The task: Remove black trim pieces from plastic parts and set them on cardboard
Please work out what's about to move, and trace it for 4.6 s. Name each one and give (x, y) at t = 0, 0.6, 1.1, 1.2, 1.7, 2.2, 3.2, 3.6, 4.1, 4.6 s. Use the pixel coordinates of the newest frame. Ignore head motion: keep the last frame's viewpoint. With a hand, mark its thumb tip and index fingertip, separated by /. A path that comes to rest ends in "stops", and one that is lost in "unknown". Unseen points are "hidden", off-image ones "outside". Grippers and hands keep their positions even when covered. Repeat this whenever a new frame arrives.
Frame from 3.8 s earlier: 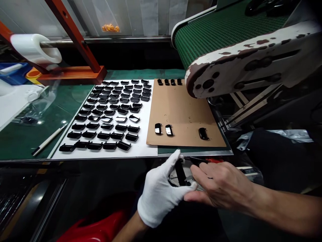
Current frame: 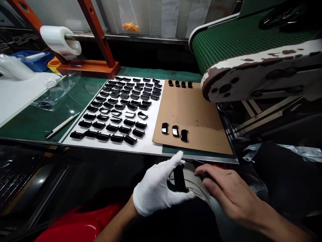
glossy black plastic trim piece: (179, 178) (187, 186) (189, 187) (188, 186) (188, 183) (185, 178) (187, 180) (186, 179) (184, 175) (184, 175)
left hand: (191, 196)/(183, 152) (199, 208)/(191, 154) (199, 201)/(190, 156) (199, 199)/(189, 155) (199, 198)/(188, 155) (195, 192)/(184, 151) (196, 195)/(188, 153) (195, 192)/(185, 153) (195, 188)/(183, 151) (194, 190)/(182, 150)
right hand: (202, 184)/(195, 178) (187, 222)/(195, 185) (190, 216)/(196, 182) (190, 215)/(196, 182) (190, 211)/(196, 181) (188, 205)/(197, 185) (188, 209)/(196, 181) (186, 205)/(196, 180) (186, 202)/(194, 181) (185, 203)/(194, 180)

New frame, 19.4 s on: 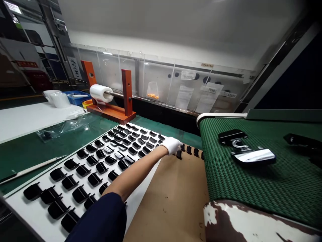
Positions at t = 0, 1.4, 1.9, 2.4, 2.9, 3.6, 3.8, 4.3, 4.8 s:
black molded plastic part with trim pieces: (246, 148) hidden outside outside outside outside outside outside outside

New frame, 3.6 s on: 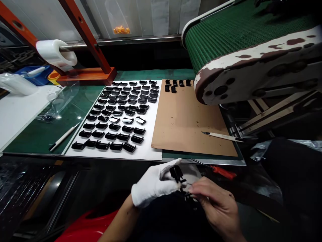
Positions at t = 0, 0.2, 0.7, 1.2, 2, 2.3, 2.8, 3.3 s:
black molded plastic part with trim pieces: (184, 186) (191, 191) (197, 182) (196, 184) (198, 193) (203, 210) (202, 223) (192, 203)
left hand: (181, 187)/(180, 160) (173, 185)/(170, 157) (193, 197)/(183, 157) (189, 197)/(189, 159) (186, 210)/(199, 178) (193, 227)/(197, 189) (196, 237)/(192, 199) (197, 221)/(185, 179)
right hand: (195, 193)/(191, 194) (197, 192)/(194, 190) (204, 186)/(200, 178) (203, 190)/(197, 182) (199, 196)/(193, 191) (203, 204)/(200, 210) (198, 220)/(198, 218) (189, 201)/(189, 197)

